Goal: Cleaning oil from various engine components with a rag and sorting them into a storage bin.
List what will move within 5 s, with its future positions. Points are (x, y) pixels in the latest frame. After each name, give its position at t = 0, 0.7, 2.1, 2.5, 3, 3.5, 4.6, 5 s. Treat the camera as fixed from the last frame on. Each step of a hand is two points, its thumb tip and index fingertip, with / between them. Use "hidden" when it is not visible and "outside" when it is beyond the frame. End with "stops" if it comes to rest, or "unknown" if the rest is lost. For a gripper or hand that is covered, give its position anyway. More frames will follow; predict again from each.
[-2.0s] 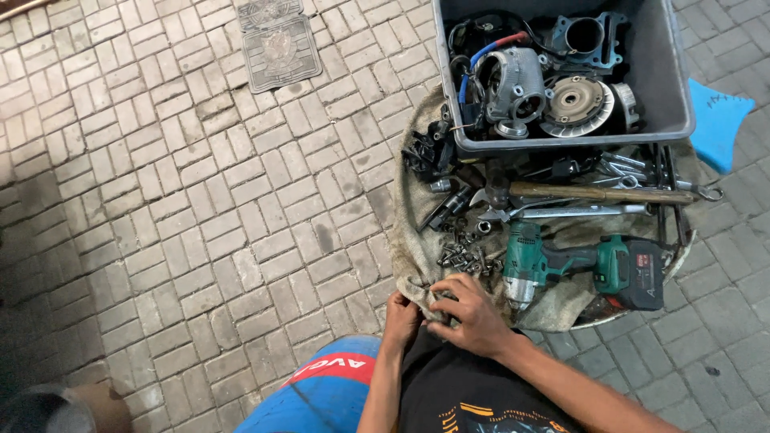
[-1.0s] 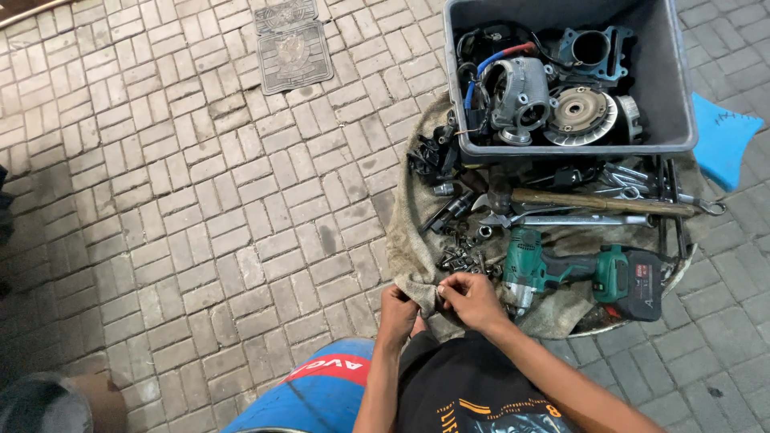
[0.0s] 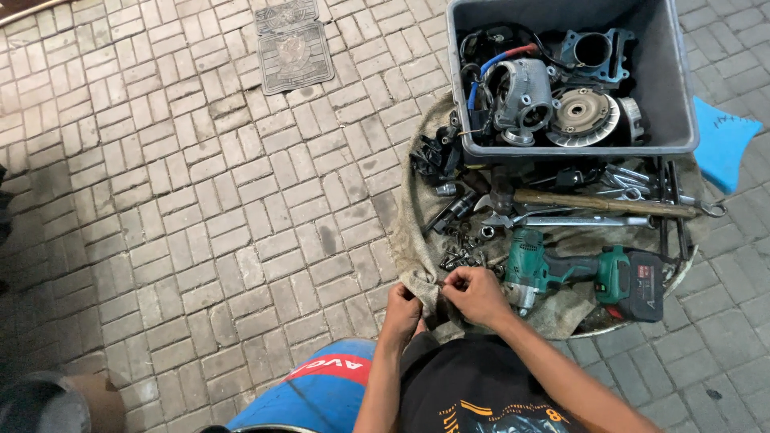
left hand: (427, 299)/(421, 297) (414, 310)/(420, 294) (415, 297)/(420, 287) (426, 297)/(419, 289) stops
right hand: (446, 292)/(445, 289) (442, 268)/(444, 265) (432, 301)/(436, 307) (431, 305)/(440, 294) stops

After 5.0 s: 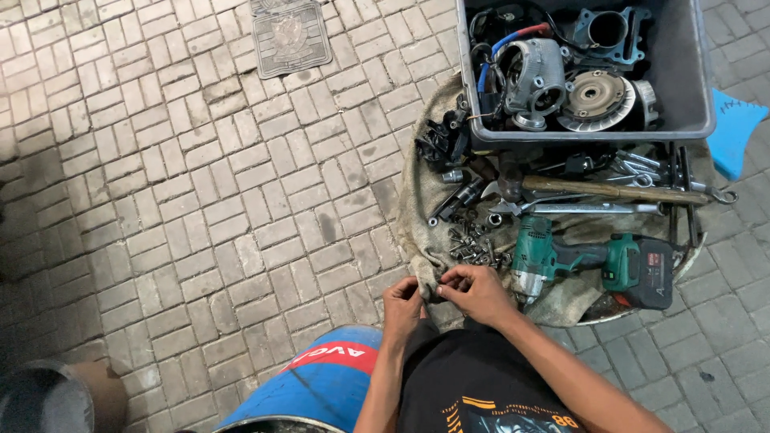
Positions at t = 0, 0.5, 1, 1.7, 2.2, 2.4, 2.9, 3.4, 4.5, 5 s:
left hand: (430, 280)/(431, 283) (434, 284)/(430, 281) (416, 293)/(427, 287) (427, 285)/(425, 291) (428, 298)/(425, 290) (426, 289)/(426, 285) (423, 287)/(429, 283) (421, 286)/(426, 290) (436, 287)/(431, 285) (434, 287)/(431, 276)
right hand: (441, 292)/(443, 284) (440, 296)/(442, 284) (437, 292)/(440, 283) (436, 294)/(434, 291) (434, 290)/(436, 287) (431, 299)/(434, 292) (439, 288)/(438, 291) (426, 299)/(430, 294) (457, 252)/(457, 247) (454, 250)/(458, 249)

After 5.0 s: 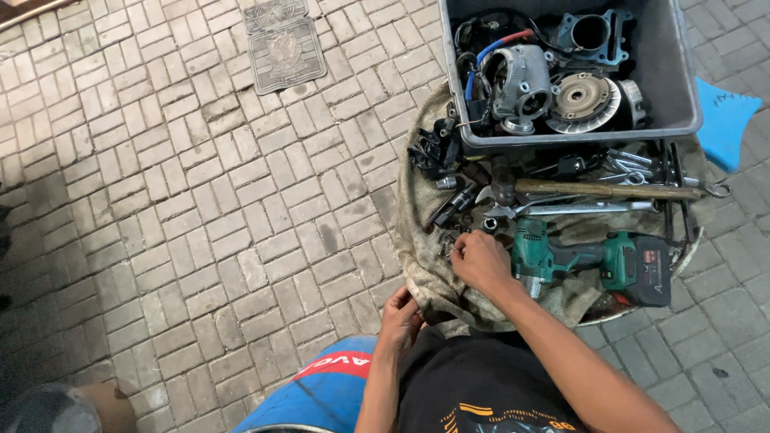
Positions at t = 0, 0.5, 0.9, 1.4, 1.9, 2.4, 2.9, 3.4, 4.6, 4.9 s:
small metal bolt: hidden (443, 248) (429, 289) (430, 296) (431, 282) (433, 283) (432, 285) (434, 287) (432, 280) (429, 286)
left hand: (432, 291)/(429, 281) (432, 291)/(429, 283) (431, 292)/(432, 292) (422, 284)/(427, 287) (425, 288)/(428, 289) (429, 287)/(431, 287) (423, 277)/(425, 283) (430, 282)/(428, 278) (428, 281)/(428, 277) (421, 282)/(423, 285)
right hand: (451, 253)/(454, 252) (444, 256)/(444, 258) (440, 298)/(434, 293) (437, 307)/(445, 313) (438, 286)/(433, 283) (439, 286)/(437, 283) (436, 291)/(434, 283) (438, 289)/(435, 283) (440, 287)/(433, 285) (434, 294)/(430, 288)

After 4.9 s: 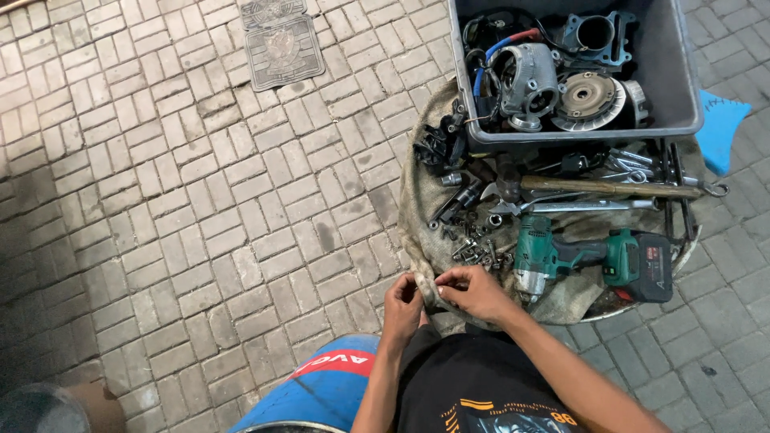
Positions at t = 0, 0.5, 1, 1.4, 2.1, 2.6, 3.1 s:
small metal bolt: (434, 284) (435, 282) (459, 253) stops
dark metal bolt: hidden hidden hidden hidden hidden (479, 249) (456, 276)
left hand: (427, 280)/(429, 283) (420, 275)/(430, 286) (423, 281)/(426, 286) (431, 286)/(432, 287) (433, 286)/(433, 287) (432, 289)/(432, 288) (440, 288)/(441, 283)
right hand: (440, 292)/(436, 285) (439, 286)/(440, 285) (465, 250)/(465, 243) (477, 256)/(473, 245) (482, 259)/(478, 257) (483, 259)/(479, 248) (460, 285)/(459, 271)

